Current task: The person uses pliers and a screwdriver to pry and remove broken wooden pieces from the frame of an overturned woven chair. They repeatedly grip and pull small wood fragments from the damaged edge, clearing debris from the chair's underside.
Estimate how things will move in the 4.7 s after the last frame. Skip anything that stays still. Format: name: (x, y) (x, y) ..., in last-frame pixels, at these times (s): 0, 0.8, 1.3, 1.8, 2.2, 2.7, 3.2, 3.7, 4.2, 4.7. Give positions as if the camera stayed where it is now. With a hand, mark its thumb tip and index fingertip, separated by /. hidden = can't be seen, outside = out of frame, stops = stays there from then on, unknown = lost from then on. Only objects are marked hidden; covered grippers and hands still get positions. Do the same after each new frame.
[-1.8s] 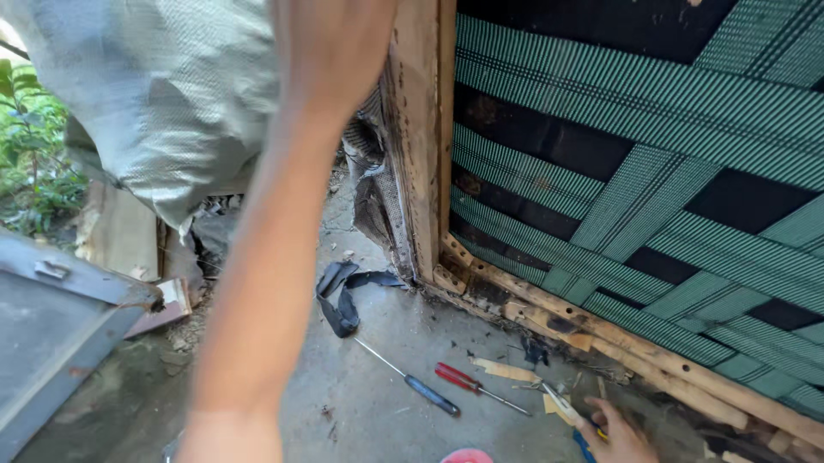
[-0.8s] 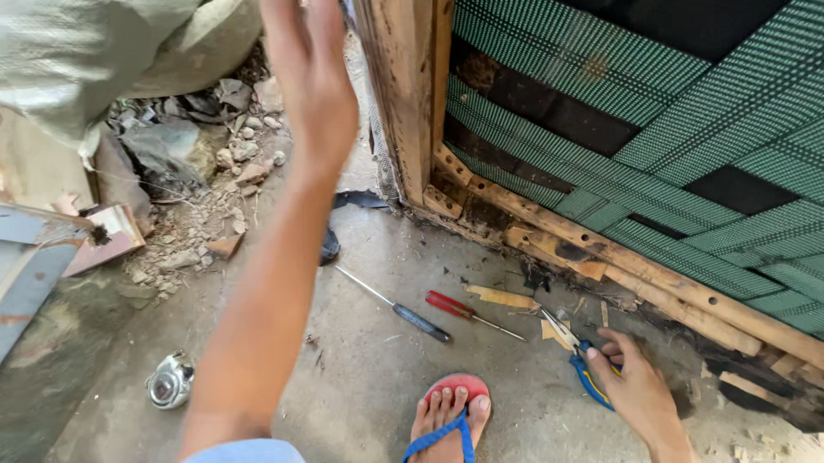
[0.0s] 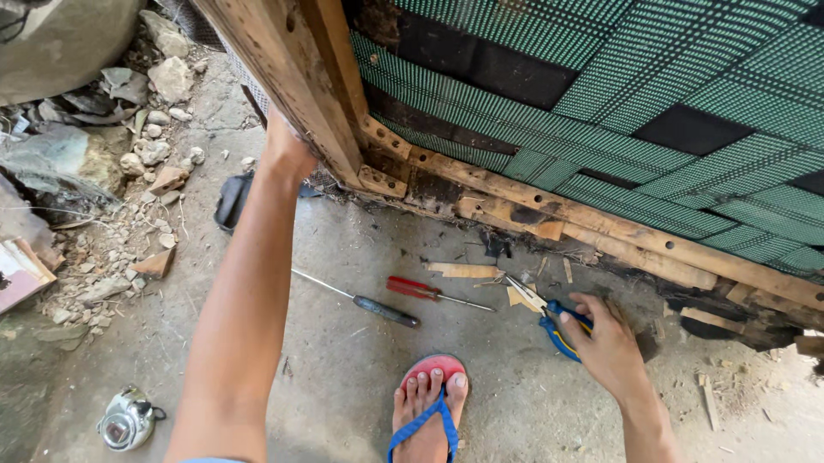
left hand: (299, 75)/(328, 69) (312, 73)/(335, 71) outside (315, 146)/(335, 134) outside (261, 55)/(290, 48) (286, 94)/(311, 88) (300, 137)/(317, 128) (312, 158)/(321, 151) (312, 152)/(322, 144)
right hand: (566, 317)/(575, 296) (560, 318)/(570, 298) (558, 319)/(566, 299) (554, 320)/(563, 300) (551, 321)/(560, 301) (552, 312)/(557, 304) (559, 305)/(562, 303) (561, 305)/(562, 301) (559, 310)/(564, 302) (538, 336)/(560, 310)

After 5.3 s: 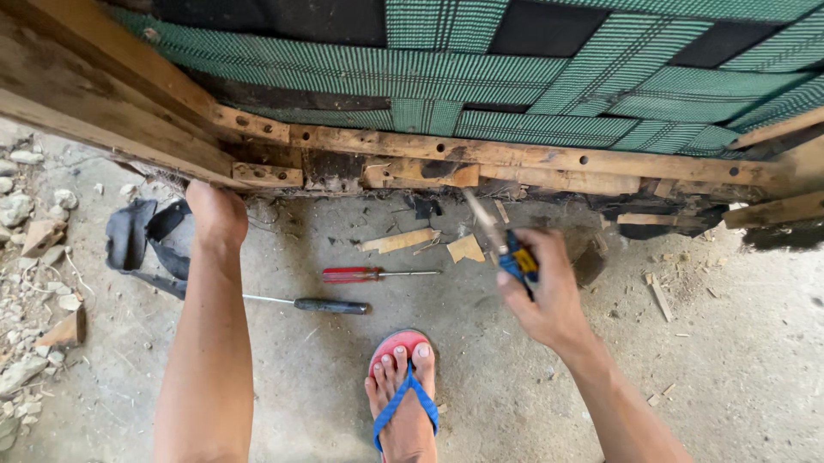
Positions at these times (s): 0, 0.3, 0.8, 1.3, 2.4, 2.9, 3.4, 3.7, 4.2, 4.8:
blue and yellow needle-nose pliers: (510, 251) (538, 225) (544, 237) (462, 271) (422, 339) (523, 258) (535, 284) (536, 314) (583, 267) (591, 259)
long orange-tipped wood strip: (448, 176) (448, 176) (448, 176) (448, 176) (377, 276) (506, 186) (502, 231) (510, 254) (555, 216) (560, 231)
wide jagged plywood fragment: hidden hidden hidden hidden hidden hidden (591, 190) (566, 230) (604, 217) (604, 217)
right hand: (505, 273)/(523, 236) (543, 234)/(517, 217) (536, 257)/(525, 220) (456, 304)/(446, 272) (419, 366)/(410, 343) (520, 289)/(502, 257) (520, 325)/(519, 306) (530, 342)/(520, 314) (577, 289)/(569, 254) (574, 281)/(581, 240)

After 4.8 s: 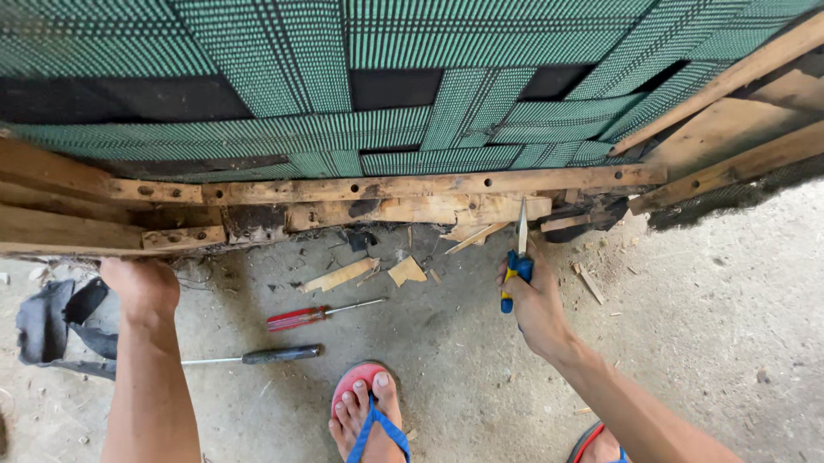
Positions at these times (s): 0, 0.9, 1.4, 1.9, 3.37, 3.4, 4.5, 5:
blue and yellow needle-nose pliers: (519, 261) (527, 228) (521, 305) (530, 283) (531, 271) (532, 271) (614, 291) (575, 265)
left hand: (111, 223)/(120, 207) (110, 219)/(119, 205) (105, 224)/(117, 202) (99, 221)/(112, 193) (259, 303)/(251, 276) (277, 301)/(268, 275) (461, 336)/(463, 307) (515, 264)/(506, 238)
right hand: (507, 284)/(507, 245) (529, 262)/(542, 219) (526, 325)/(501, 291) (525, 309)/(513, 285) (525, 280)/(513, 269) (527, 280)/(517, 270) (602, 314)/(594, 294) (574, 274)/(558, 265)

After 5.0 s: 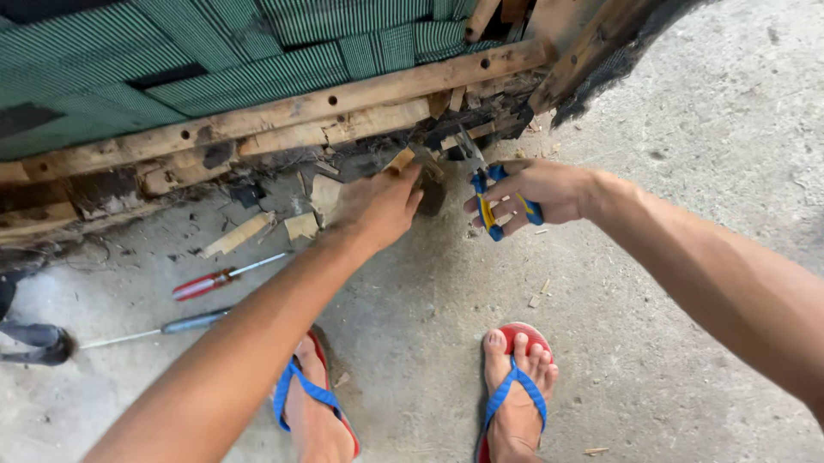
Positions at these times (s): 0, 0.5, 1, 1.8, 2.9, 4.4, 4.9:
blue and yellow needle-nose pliers: (489, 183) (499, 170) (504, 162) (482, 189) (510, 186) (476, 186) (529, 194)
left hand: (421, 192)/(413, 165) (435, 165)/(432, 124) (440, 171)/(436, 144) (465, 140)/(472, 160) (457, 146)/(451, 143) (483, 151)/(473, 173) (485, 158)/(473, 127)
right hand: (486, 193)/(476, 186) (499, 180)/(485, 193) (492, 173)/(491, 182) (485, 174)/(473, 192) (513, 205)/(498, 188) (467, 203)/(459, 191) (521, 204)/(510, 181)

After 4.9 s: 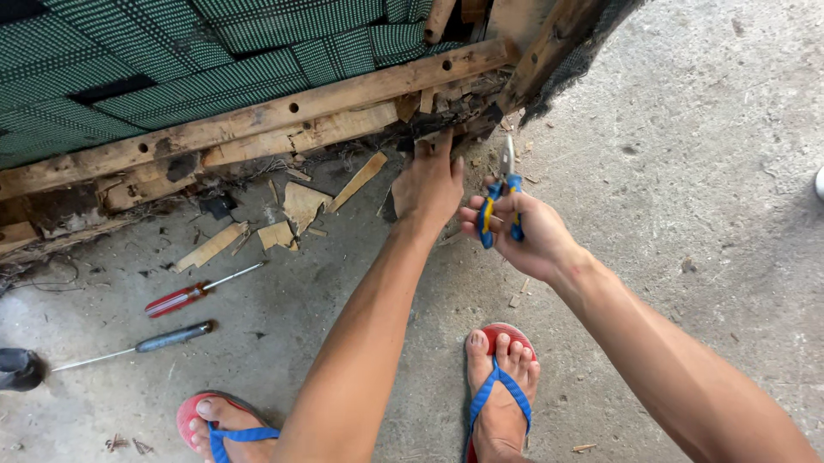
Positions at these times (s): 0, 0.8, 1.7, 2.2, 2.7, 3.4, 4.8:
blue and yellow needle-nose pliers: (505, 193) (482, 189) (461, 194) (505, 167) (498, 171) (513, 161) hidden
left hand: (460, 159)/(447, 128) (421, 226)/(421, 206) (398, 206)/(404, 191) (438, 210)/(419, 176) (500, 214)/(482, 157) (471, 179)/(506, 182) unknown
right hand: (497, 204)/(485, 181) (471, 201)/(476, 180) (453, 207)/(450, 181) (493, 175)/(489, 150) (499, 150)/(486, 157) (528, 153)/(491, 143) (603, 144)/(583, 134)

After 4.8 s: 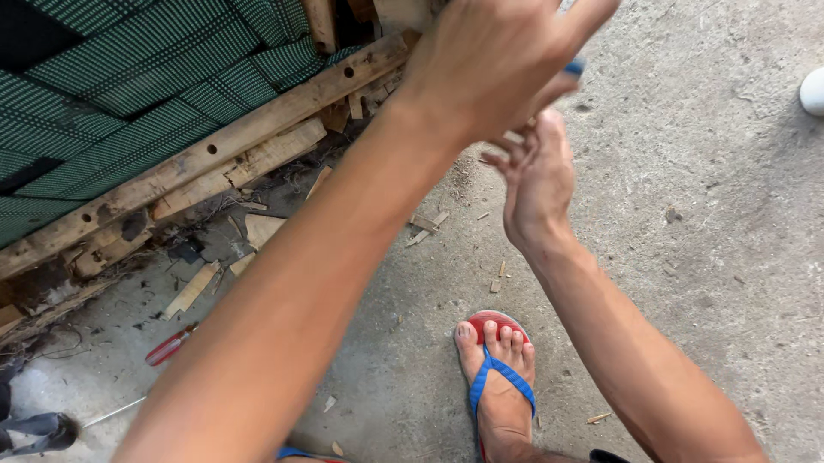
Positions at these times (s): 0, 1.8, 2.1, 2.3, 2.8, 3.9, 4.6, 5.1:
blue and yellow needle-nose pliers: hidden hidden hidden (553, 20) (553, 27) (492, 127) (457, 145) (464, 146)

